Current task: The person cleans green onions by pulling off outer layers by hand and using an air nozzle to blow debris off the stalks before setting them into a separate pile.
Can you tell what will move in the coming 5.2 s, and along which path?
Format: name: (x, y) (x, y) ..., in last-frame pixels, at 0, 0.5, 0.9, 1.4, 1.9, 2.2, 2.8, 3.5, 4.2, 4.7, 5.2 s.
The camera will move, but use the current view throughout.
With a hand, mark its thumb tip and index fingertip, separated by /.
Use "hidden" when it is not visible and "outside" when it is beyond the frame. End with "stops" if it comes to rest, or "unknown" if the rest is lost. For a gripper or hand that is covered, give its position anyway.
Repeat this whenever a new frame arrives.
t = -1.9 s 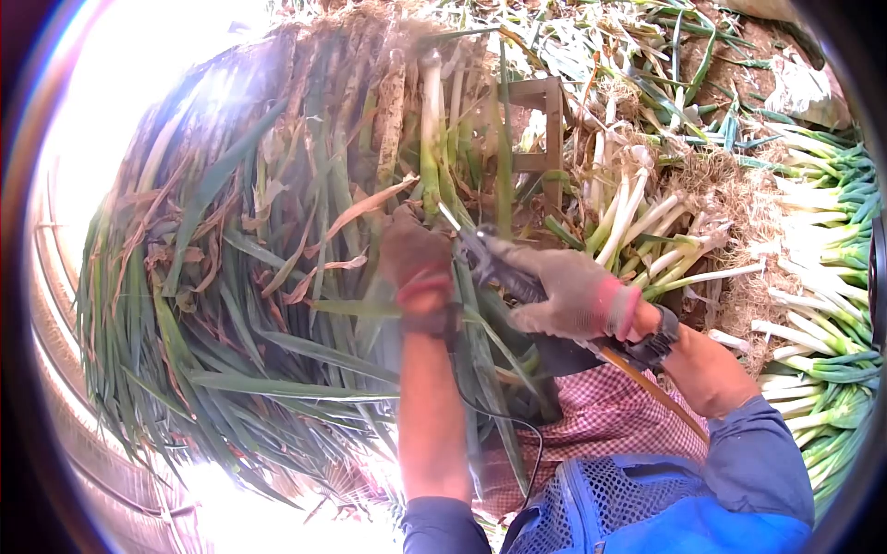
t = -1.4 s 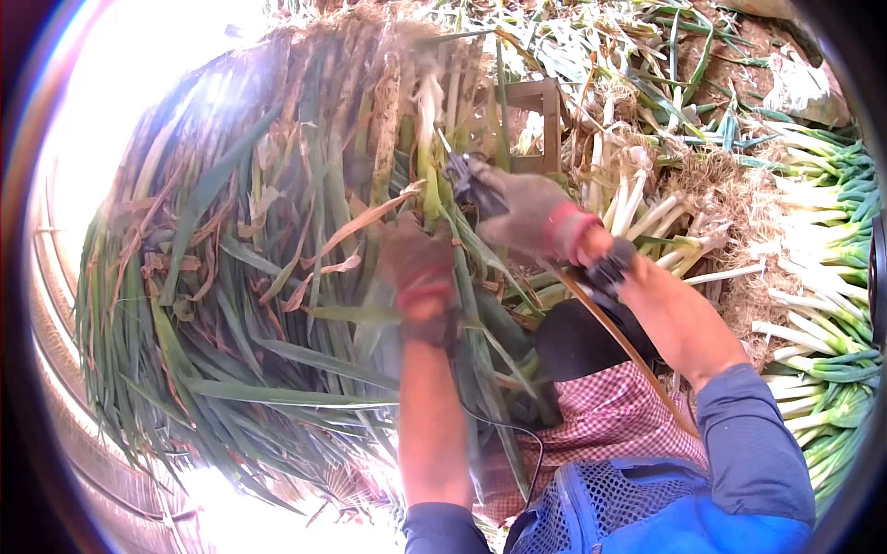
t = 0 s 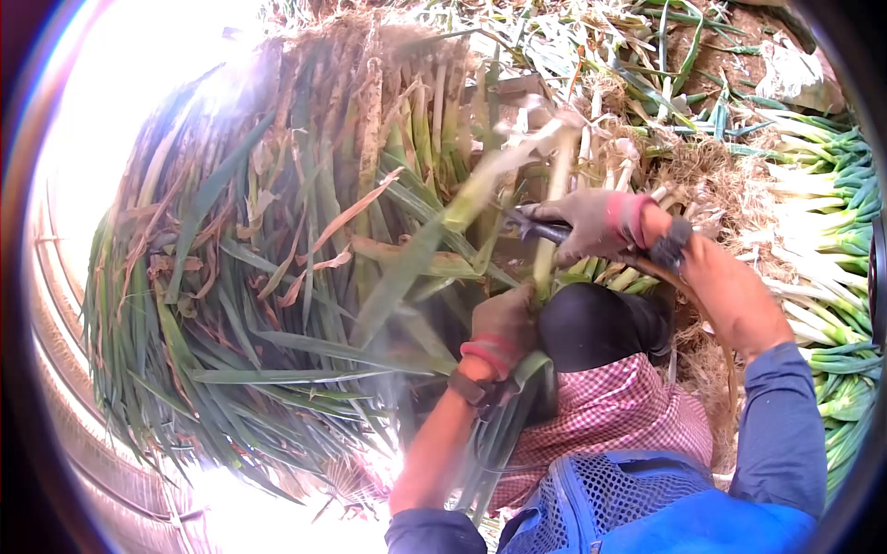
black air nozzle gun with hose: (543, 229) (555, 162) (437, 248) (421, 234) (424, 243) (421, 250) (415, 133) (505, 243) (526, 198) (495, 243) (483, 245)
green onion: (366, 197) (366, 197) (367, 207) (370, 205) (375, 201) (378, 205) (382, 202) (425, 238) (493, 265) (500, 274) (500, 274)
dry brown onion leaf: (349, 213) (349, 213) (349, 213) (349, 213) (349, 213) (349, 213) (349, 213) (349, 213) (349, 213) (355, 204) (366, 232)
left hand: (544, 307)/(533, 287) (456, 267)/(444, 252) (372, 238)/(350, 231) (390, 236)/(350, 233) (391, 235)/(354, 237) (393, 238)/(359, 243) (396, 243)/(362, 240) (437, 251)/(410, 235) (464, 270)/(444, 261) (357, 235)/(348, 240) (368, 270)/(365, 279)
right hand: (561, 258)/(532, 214) (570, 193)/(545, 150) (460, 303)/(438, 230) (432, 279)/(422, 214) (440, 284)/(428, 224) (436, 283)/(427, 221) (434, 162)/(423, 131) (534, 279)/(509, 206) (535, 244)/(523, 176) (514, 295)/(490, 221) (513, 296)/(481, 222)

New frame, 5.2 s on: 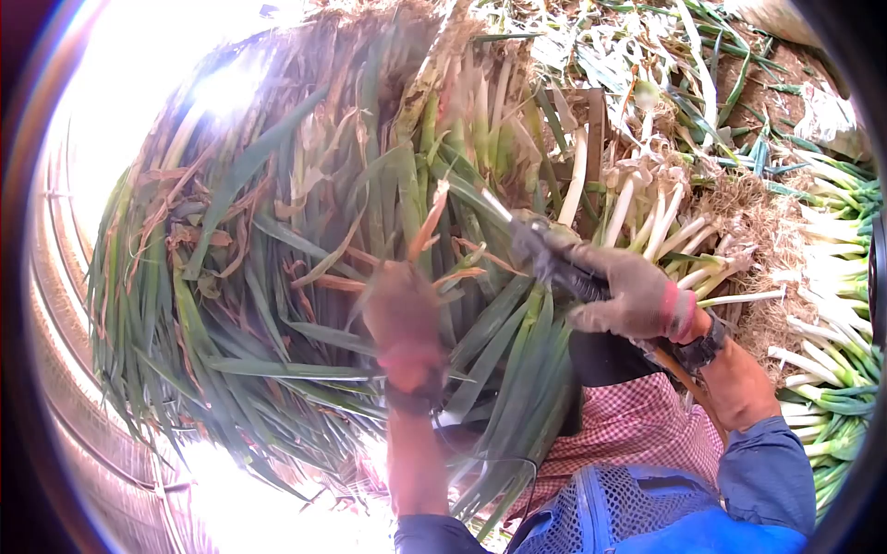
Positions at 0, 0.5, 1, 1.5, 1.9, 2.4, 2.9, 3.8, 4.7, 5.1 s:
black air nozzle gun with hose: (554, 260) (553, 213) (596, 257) (642, 268) (635, 276) (581, 272) (566, 259) (562, 236) (541, 138) (562, 176)
dry brown onion leaf: (427, 229) (470, 199) hidden hidden hidden hidden hidden hidden hidden hidden
green onion: hidden (398, 171) (426, 140) (528, 188) (501, 163) (506, 191) (507, 182) (504, 187) (510, 187) (518, 209)
thick green onion: hidden hidden hidden (580, 223) (534, 186) stops
left hand: (419, 267)/(414, 276) (509, 255)/(496, 257) (436, 143)/(403, 140) (586, 231)/(552, 231) (530, 210)/(502, 174) (500, 252)/(472, 208) (508, 248)/(489, 198) (513, 245)/(492, 200) (523, 236)/(500, 203) (524, 265)/(504, 226)
right hand: (578, 315)/(553, 236) (568, 276)/(561, 195) (609, 314)/(600, 238) (641, 313)/(640, 242) (644, 328)/(640, 249) (599, 319)/(584, 242) (576, 299)/(567, 225) (570, 283)/(562, 215) (552, 167)/(547, 140) (568, 211)/(569, 166)

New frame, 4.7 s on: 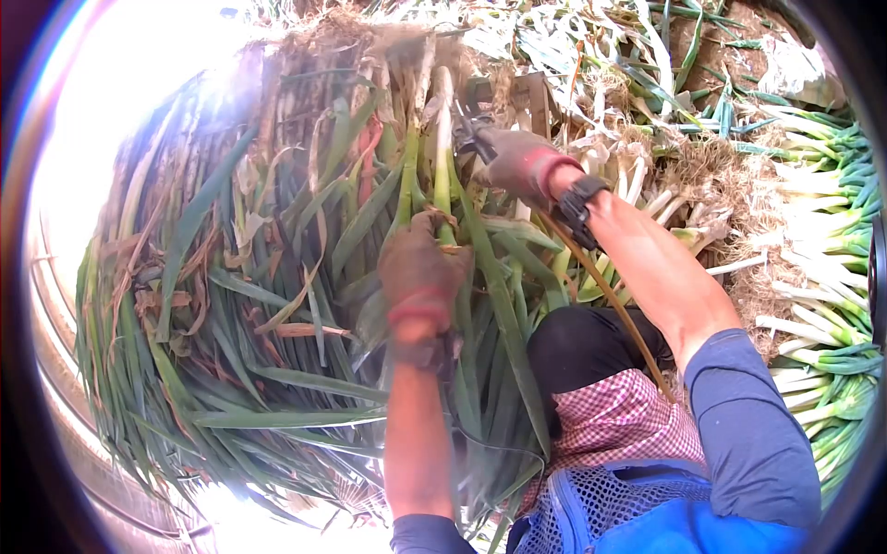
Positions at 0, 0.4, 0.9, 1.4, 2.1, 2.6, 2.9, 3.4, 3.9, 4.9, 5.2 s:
black air nozzle gun with hose: (474, 140) (498, 179) (529, 204) (585, 259) (538, 262) (529, 163) (551, 246) (543, 170) (604, 242) (460, 149) (468, 147)
green onion: (442, 201) (452, 222) (470, 247) (554, 294) (551, 279) stops
thick green onion: (471, 199) (471, 199) (471, 199) (471, 199) (463, 235) (473, 222) (481, 236) (480, 261) (487, 293) (500, 313) (500, 313)
slender green onion: (407, 180) (407, 180) (407, 180) (407, 180) (407, 180) (407, 180) (407, 180) (407, 180) (407, 180) (410, 174) (424, 201)
left hand: (466, 248)/(438, 218) (471, 278)/(445, 241) (483, 301)/(462, 263) (531, 343)/(537, 312) (470, 280)/(466, 264) (470, 246)/(456, 235) (481, 252)/(462, 247) (475, 277)/(462, 270) (491, 316)/(469, 303) (414, 205)/(390, 200) (433, 244)/(403, 226)
right hand: (489, 169)/(482, 140) (509, 216)/(506, 165) (546, 242)/(534, 186) (601, 310)/(581, 227) (555, 302)/(537, 233) (534, 204)/(535, 156) (563, 275)/(558, 218) (543, 206)/(547, 157) (608, 295)/(598, 224) (469, 185)/(466, 132) (480, 183)/(472, 143)

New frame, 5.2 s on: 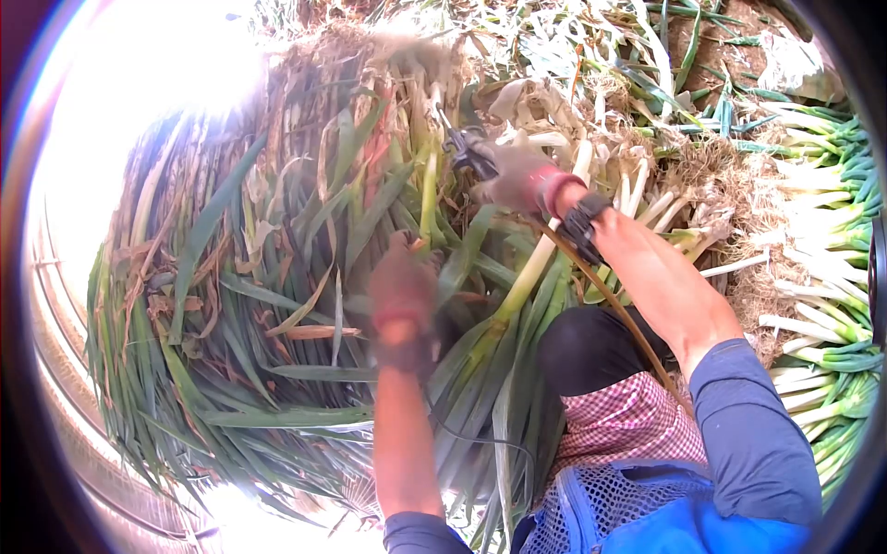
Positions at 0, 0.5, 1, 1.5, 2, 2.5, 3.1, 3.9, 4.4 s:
black air nozzle gun with hose: (470, 155) (522, 239) (499, 264) (480, 287) (503, 290) (468, 264) (477, 303) (516, 274) (545, 257)
slender green onion: (428, 208) (527, 334) (453, 333) stops
green onion: hidden hidden hidden hidden hidden hidden (384, 245) (294, 200) (315, 152)
left hand: (438, 250)/(409, 233) (521, 343)/(510, 332) (367, 255)/(346, 241) (363, 237)/(347, 246) (320, 197)/(315, 192) (369, 230)/(351, 220) (400, 269)/(372, 260) (337, 204)/(326, 186) (369, 146)/(322, 153)
right hand: (482, 189)/(474, 151) (539, 288)/(519, 212) (527, 315)/(503, 231) (504, 330)/(478, 249) (527, 334)/(495, 255) (482, 309)/(466, 232) (504, 345)/(473, 266) (529, 318)/(516, 244) (550, 303)/(548, 236)

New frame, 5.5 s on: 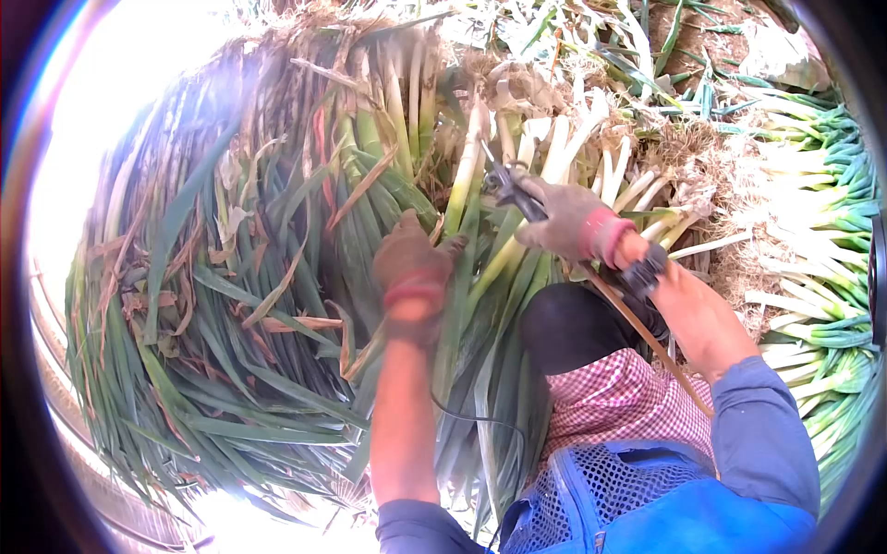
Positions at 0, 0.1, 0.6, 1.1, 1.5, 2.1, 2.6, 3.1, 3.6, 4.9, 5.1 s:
black air nozzle gun with hose: (514, 191) (508, 167) (504, 152) (534, 191) (496, 217) (471, 257) (412, 179) (397, 152) (418, 150) (493, 286) (489, 276)
green onion: (452, 222) (452, 220) (452, 219) (507, 259) (494, 260) hidden hidden hidden hidden hidden hidden
green onion: (371, 150) (371, 150) (371, 150) (371, 150) (348, 166) (379, 216) (362, 205) (363, 197) (404, 245) stops
left hand: (461, 238)/(411, 220) (457, 232)/(411, 217) (452, 233)/(413, 224) (491, 273)/(482, 269) (405, 210)/(354, 205) (432, 293)/(401, 286) (389, 212)/(360, 224) (381, 216)/(354, 215) (422, 260)/(397, 252) (419, 253)/(395, 239) (419, 253)/(394, 238)
right hand: (523, 232)/(521, 186) (515, 204)/(517, 165) (513, 187)/(511, 138) (544, 237)/(532, 168) (514, 270)/(493, 192) (499, 295)/(466, 217) (430, 210)/(414, 159) (409, 182)/(396, 143) (429, 192)/(428, 152) (526, 335)/(487, 255) (526, 331)/(484, 257)

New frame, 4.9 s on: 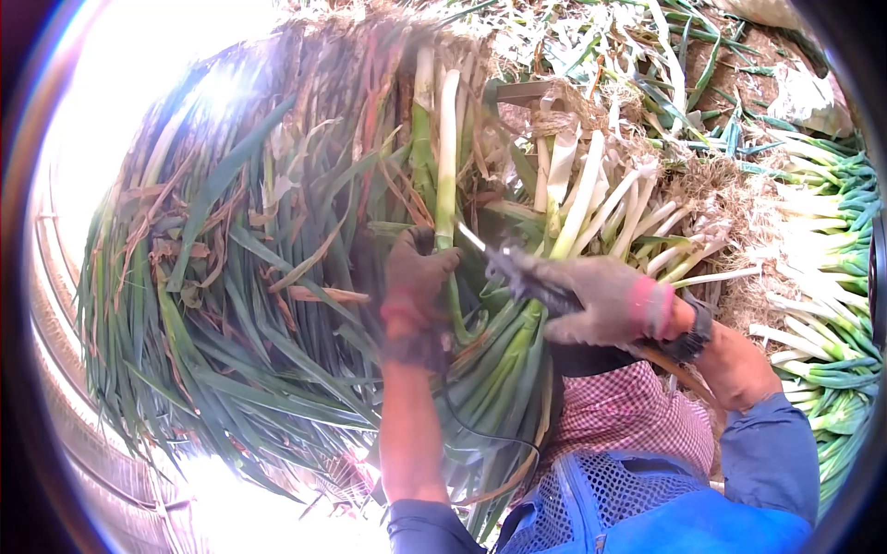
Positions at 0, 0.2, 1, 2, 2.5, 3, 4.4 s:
black air nozzle gun with hose: (527, 280) (523, 271) (540, 233) (526, 190) (517, 195) (507, 202) (503, 218)
green onion: (443, 235) (443, 238) (466, 235) (531, 277) stops
pale strip of onion skin: hidden hidden hidden (467, 205) (347, 177) (172, 331) hidden
thick green onion: (421, 152) (421, 152) (421, 152) (421, 152) (421, 152) (421, 152) (437, 178)
left hand: (455, 246)/(433, 231) (455, 246)/(433, 229) (474, 251)/(445, 220) (441, 214)/(435, 206) (370, 230)/(374, 217) (213, 432)/(214, 420) (454, 200)/(419, 184)
right hand: (552, 327)/(524, 252) (551, 325)/(520, 254) (552, 262)/(538, 199) (535, 230)/(526, 164) (527, 235)/(517, 172) (527, 244)/(505, 181) (523, 250)/(498, 183)

